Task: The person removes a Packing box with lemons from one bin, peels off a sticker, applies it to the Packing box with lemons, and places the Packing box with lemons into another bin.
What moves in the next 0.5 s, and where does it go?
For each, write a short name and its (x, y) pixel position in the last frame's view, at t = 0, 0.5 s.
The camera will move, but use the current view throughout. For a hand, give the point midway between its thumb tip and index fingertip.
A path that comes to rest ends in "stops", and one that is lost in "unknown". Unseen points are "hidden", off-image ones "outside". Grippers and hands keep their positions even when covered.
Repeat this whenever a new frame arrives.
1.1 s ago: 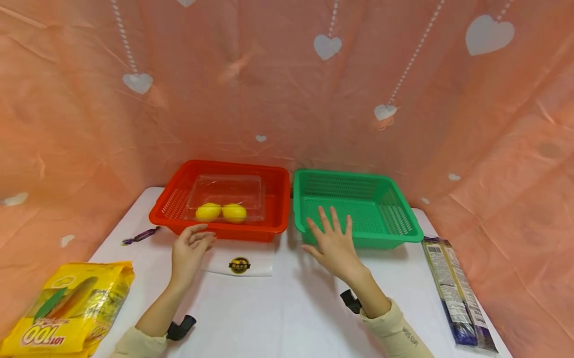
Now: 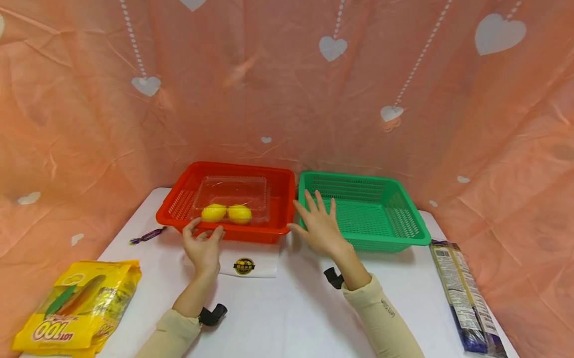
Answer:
right hand: (287, 212) (263, 180)

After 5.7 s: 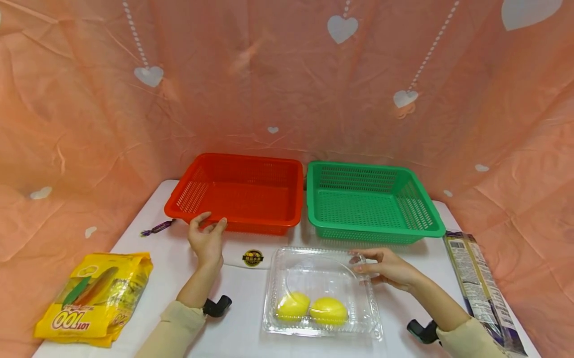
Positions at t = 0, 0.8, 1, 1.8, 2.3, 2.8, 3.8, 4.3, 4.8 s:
round black and yellow sticker: (253, 258) (253, 258) (253, 258) (256, 259) (251, 263) (266, 260) (305, 267) (304, 259) (309, 258)
white sticker backing sheet: (240, 251) (240, 251) (240, 251) (240, 253) (233, 253) (241, 249) (285, 248) stops
left hand: (215, 217) (207, 221) (197, 226) (204, 248) (197, 246) (189, 244) (288, 271) (285, 258) (295, 261)
right hand: (350, 261) (350, 261) (350, 260) (363, 255) (364, 250) (342, 248) (318, 271) (326, 258) (304, 271)

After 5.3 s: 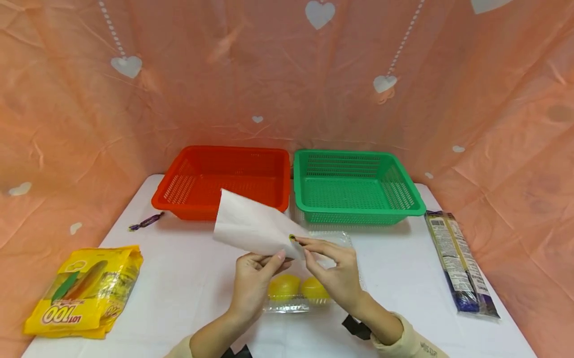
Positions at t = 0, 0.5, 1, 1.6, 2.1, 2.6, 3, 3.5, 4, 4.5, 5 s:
round black and yellow sticker: (294, 239) (307, 232) (307, 231) (304, 233) (300, 234) (297, 236) (296, 234) (298, 241) (305, 248) (307, 257) (307, 260)
white sticker backing sheet: (262, 226) (233, 233) (216, 235) (206, 259) stops
left hand: (281, 252) (240, 242) (213, 240) (207, 264) (234, 250) (290, 242) (291, 242) (288, 247) (292, 249) (296, 259) (299, 264)
right hand: (300, 250) (316, 235) (315, 234) (311, 236) (308, 241) (302, 244) (293, 251) (302, 248) (310, 250) (311, 259) (307, 264)

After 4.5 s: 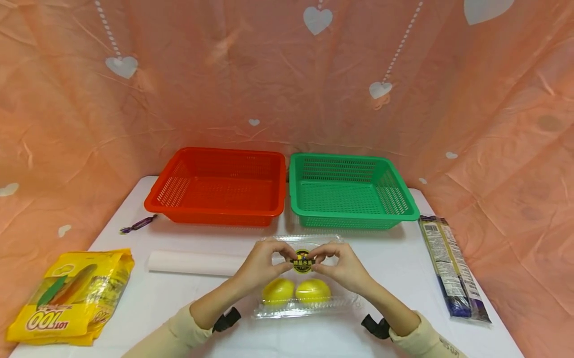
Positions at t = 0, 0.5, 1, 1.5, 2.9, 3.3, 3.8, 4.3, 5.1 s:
left hand: (291, 263) (294, 268) (293, 269) (294, 270) (291, 247) (288, 249) (285, 248) (284, 245) (276, 241)
right hand: (306, 263) (302, 268) (299, 271) (298, 270) (301, 246) (301, 248) (305, 247) stops

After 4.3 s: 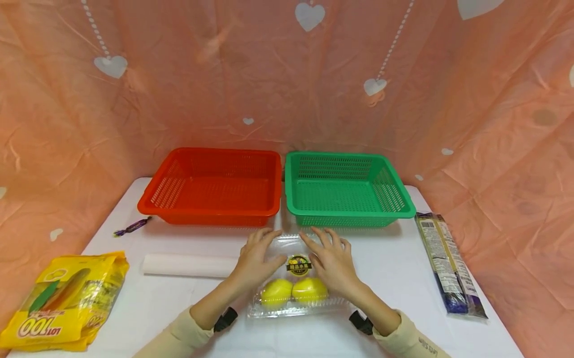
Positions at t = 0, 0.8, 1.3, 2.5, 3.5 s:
clear plastic box with two lemons: (298, 275) (298, 275) (298, 275) (300, 274) (334, 190)
round black and yellow sticker: (299, 266) (299, 266) (299, 266) (299, 266) (331, 180)
left hand: (280, 245) (272, 241) (260, 249) (258, 257) (286, 176)
right hand: (302, 245) (303, 244) (318, 232) (389, 213) (390, 213)

